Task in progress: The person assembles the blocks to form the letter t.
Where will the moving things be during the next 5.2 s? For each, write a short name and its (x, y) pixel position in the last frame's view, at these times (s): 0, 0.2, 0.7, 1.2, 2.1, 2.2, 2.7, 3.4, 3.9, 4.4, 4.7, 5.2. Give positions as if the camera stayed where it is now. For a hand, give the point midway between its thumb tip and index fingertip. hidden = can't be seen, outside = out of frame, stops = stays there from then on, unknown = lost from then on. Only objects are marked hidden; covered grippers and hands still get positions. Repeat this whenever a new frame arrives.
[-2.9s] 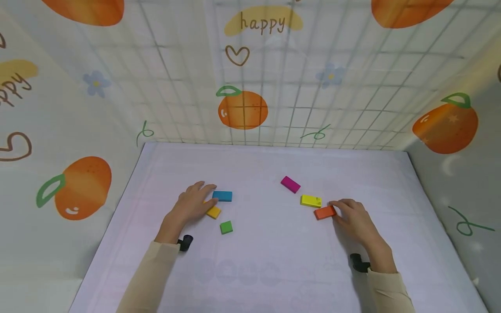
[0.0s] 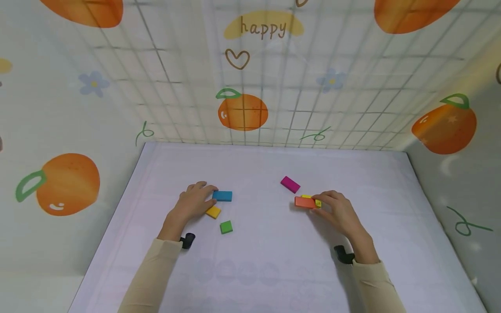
orange rectangular block: (305, 203) (300, 202) (292, 200) (281, 200) (275, 203) stops
blue rectangular block: (222, 197) (222, 197) (222, 197) (222, 197) (222, 197) (222, 197) (222, 197) (223, 197) (225, 197) (228, 197) (231, 198) (238, 199)
right hand: (311, 205) (307, 204) (298, 203) (287, 203) (282, 205) stops

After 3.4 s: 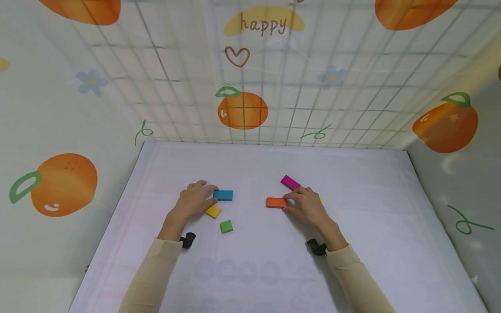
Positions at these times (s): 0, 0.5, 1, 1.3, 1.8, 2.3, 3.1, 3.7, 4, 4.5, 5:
blue rectangular block: (223, 196) (225, 196) (228, 196) (231, 197) (238, 198) (245, 200) (251, 202) (254, 202) stops
left hand: (215, 195) (216, 195) (220, 195) (223, 196) (230, 197) (237, 200) (244, 201) (247, 201) stops

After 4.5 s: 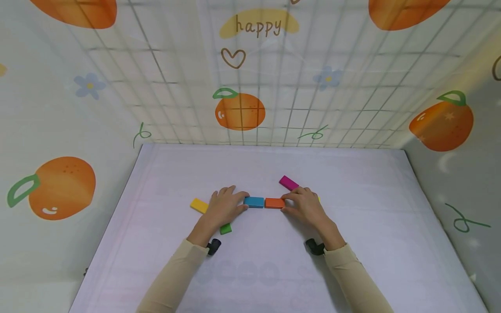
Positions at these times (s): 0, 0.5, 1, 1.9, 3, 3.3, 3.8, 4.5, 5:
right hand: (280, 205) (281, 205) (281, 204) (280, 204) (280, 204) (280, 204) (280, 204) (289, 202) (309, 201)

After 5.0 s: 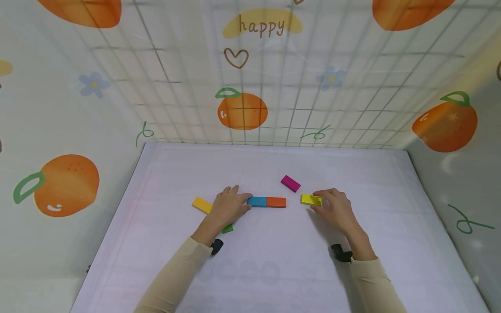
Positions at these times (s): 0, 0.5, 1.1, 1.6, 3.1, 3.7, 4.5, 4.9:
lemon-yellow rectangular block with a small mark: (311, 200) (311, 200) (311, 200) (311, 200) (309, 199) (305, 197) (297, 190) (289, 186)
right hand: (310, 201) (317, 201) (317, 201) (315, 201) (314, 200) (311, 198) (301, 191) (293, 187)

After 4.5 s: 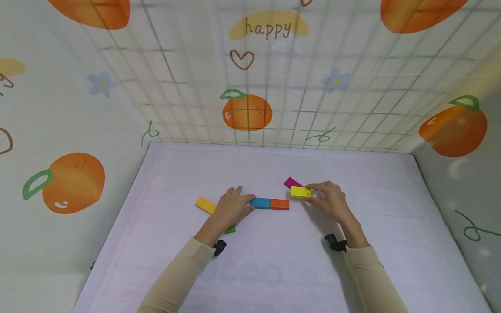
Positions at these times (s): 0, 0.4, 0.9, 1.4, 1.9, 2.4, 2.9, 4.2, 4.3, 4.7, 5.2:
lemon-yellow rectangular block with a small mark: (301, 192) (293, 188) (286, 185) (279, 186) (275, 184) (275, 189) stops
right hand: (305, 194) (297, 189) (290, 186) (283, 184) (278, 184) (278, 187) (278, 188) (276, 182) stops

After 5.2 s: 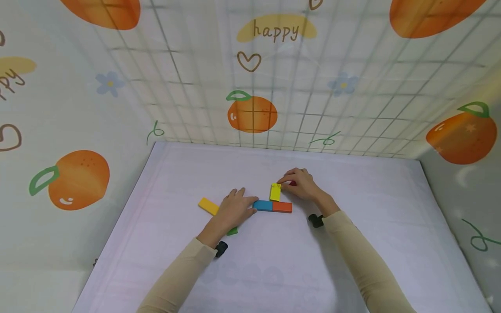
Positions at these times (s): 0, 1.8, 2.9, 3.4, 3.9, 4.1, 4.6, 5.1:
right hand: (278, 185) (274, 186) (285, 189) (290, 201) (289, 205) stops

